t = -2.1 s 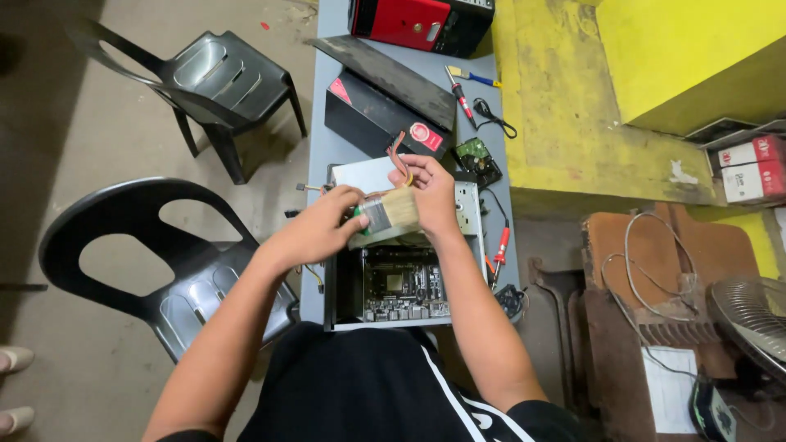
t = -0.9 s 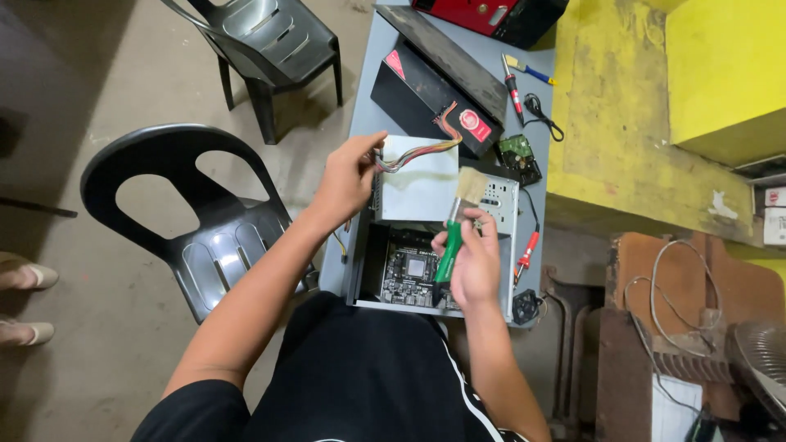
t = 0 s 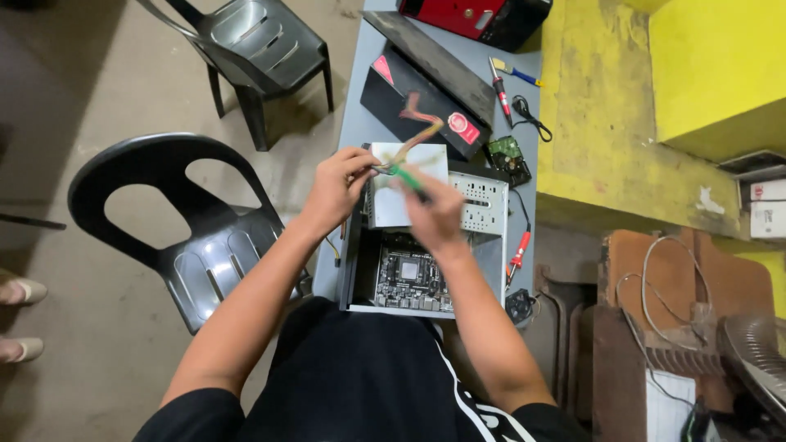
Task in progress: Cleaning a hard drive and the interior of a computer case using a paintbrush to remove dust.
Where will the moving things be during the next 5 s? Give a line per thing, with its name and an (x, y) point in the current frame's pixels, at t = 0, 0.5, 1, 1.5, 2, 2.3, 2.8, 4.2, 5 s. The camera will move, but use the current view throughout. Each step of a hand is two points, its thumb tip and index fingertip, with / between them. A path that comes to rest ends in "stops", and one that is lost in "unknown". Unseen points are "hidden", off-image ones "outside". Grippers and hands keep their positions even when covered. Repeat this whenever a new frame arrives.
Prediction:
green-handled paintbrush: (405, 179) (469, 170) (454, 142) (520, 157) (556, 174) (597, 195) (508, 186) (450, 198) (446, 184)
bundle of multicolored power supply cables: (411, 141) (405, 146) (402, 154) (402, 147) (411, 168) (412, 202) (401, 200) (384, 195) (374, 188)
left hand: (372, 170)/(378, 167) (368, 175)/(374, 172) (369, 177)/(375, 172) (367, 176)/(374, 171) (373, 195)/(377, 169) (422, 208)/(416, 180) (405, 196)/(408, 195) (360, 223)/(338, 190) (345, 202)/(329, 180)
right hand: (397, 175)/(407, 165) (443, 168)/(443, 182) (442, 143)/(444, 158) (494, 148)/(497, 161) (532, 155)/(564, 147) (629, 201)/(593, 171) (505, 175)/(495, 194) (420, 190)/(446, 185) (411, 172)/(438, 167)

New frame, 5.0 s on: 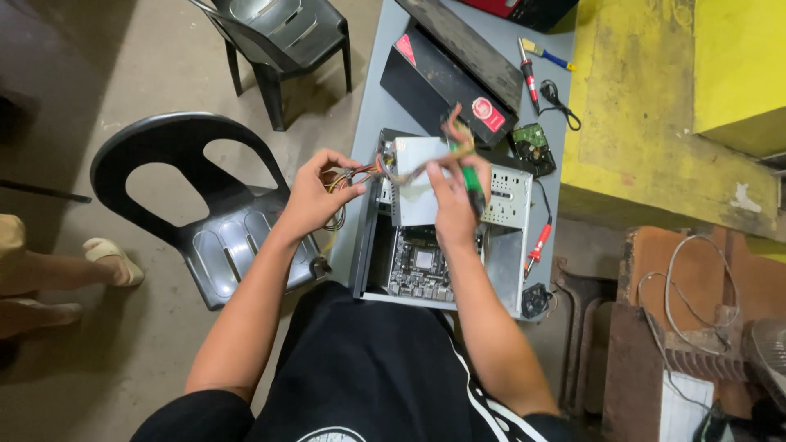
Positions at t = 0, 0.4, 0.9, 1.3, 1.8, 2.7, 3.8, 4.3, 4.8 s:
green-handled paintbrush: (468, 174) (384, 111) (429, 149) (415, 158) (429, 163) (423, 183) (455, 173) (415, 185) (396, 203)
bundle of multicolored power supply cables: (393, 176) (359, 160) (355, 161) (359, 158) (351, 150) (356, 160) (362, 147) (367, 149) (372, 148)
left hand: (363, 189)/(346, 165) (375, 201)/(370, 182) (372, 197)/(361, 137) (368, 194)/(368, 140) (347, 177)/(364, 141) (350, 193)/(359, 132) (372, 197)/(371, 181) (374, 203)/(376, 167) (360, 199)/(363, 158)
right hand: (432, 161)/(461, 155) (350, 115)/(366, 97) (429, 140)/(418, 137) (424, 148)/(414, 161) (448, 150)/(420, 157) (425, 178)/(408, 180) (477, 174)/(455, 165) (405, 188)/(402, 178) (388, 208)/(388, 188)

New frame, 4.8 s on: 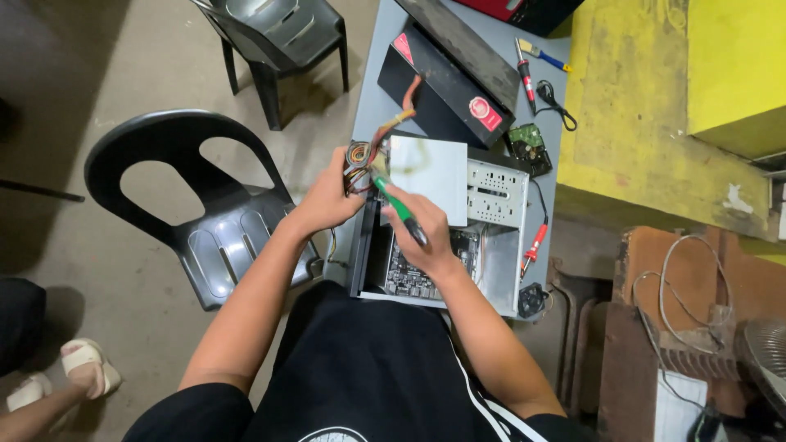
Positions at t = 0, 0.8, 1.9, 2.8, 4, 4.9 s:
green-handled paintbrush: (393, 201) (435, 174) (383, 206) (441, 192) (394, 211) (403, 265)
bundle of multicolored power supply cables: (370, 147) (348, 179) (343, 169) (334, 179) (318, 167) (322, 151)
left hand: (357, 198)/(360, 157) (313, 208)/(325, 156) (334, 228)/(340, 147) (321, 200)/(330, 150) (307, 177)/(313, 161) (311, 155)/(315, 145)
right hand: (385, 207)/(386, 186) (455, 181)/(444, 170) (386, 206)/(380, 196) (444, 204)/(439, 187) (405, 202)/(390, 199) (407, 267)/(389, 257)

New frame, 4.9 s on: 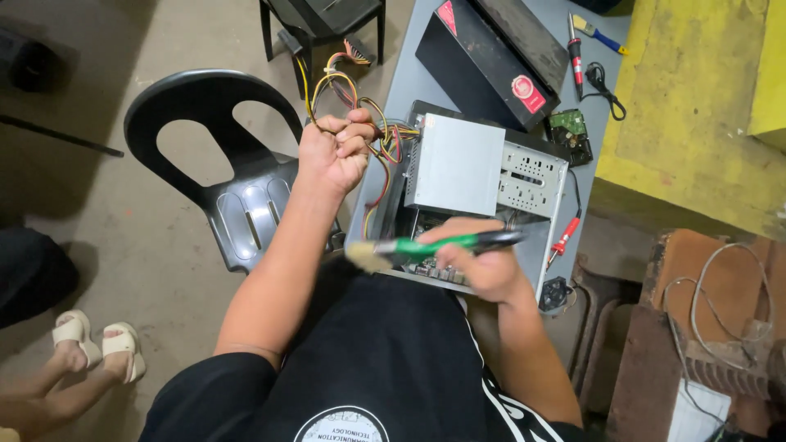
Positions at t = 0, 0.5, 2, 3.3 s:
green-handled paintbrush: (430, 247) (409, 235) (627, 233) (634, 413)
bundle of multicolored power supply cables: (354, 123) (353, 112) (353, 113) (533, 205)
left hand: (343, 127)/(347, 117) (335, 120)/(344, 106) (343, 133)/(344, 109) (540, 220)/(545, 207)
right hand: (434, 250)/(416, 238) (405, 244)/(399, 232) (646, 234)/(627, 237) (662, 431)/(637, 428)

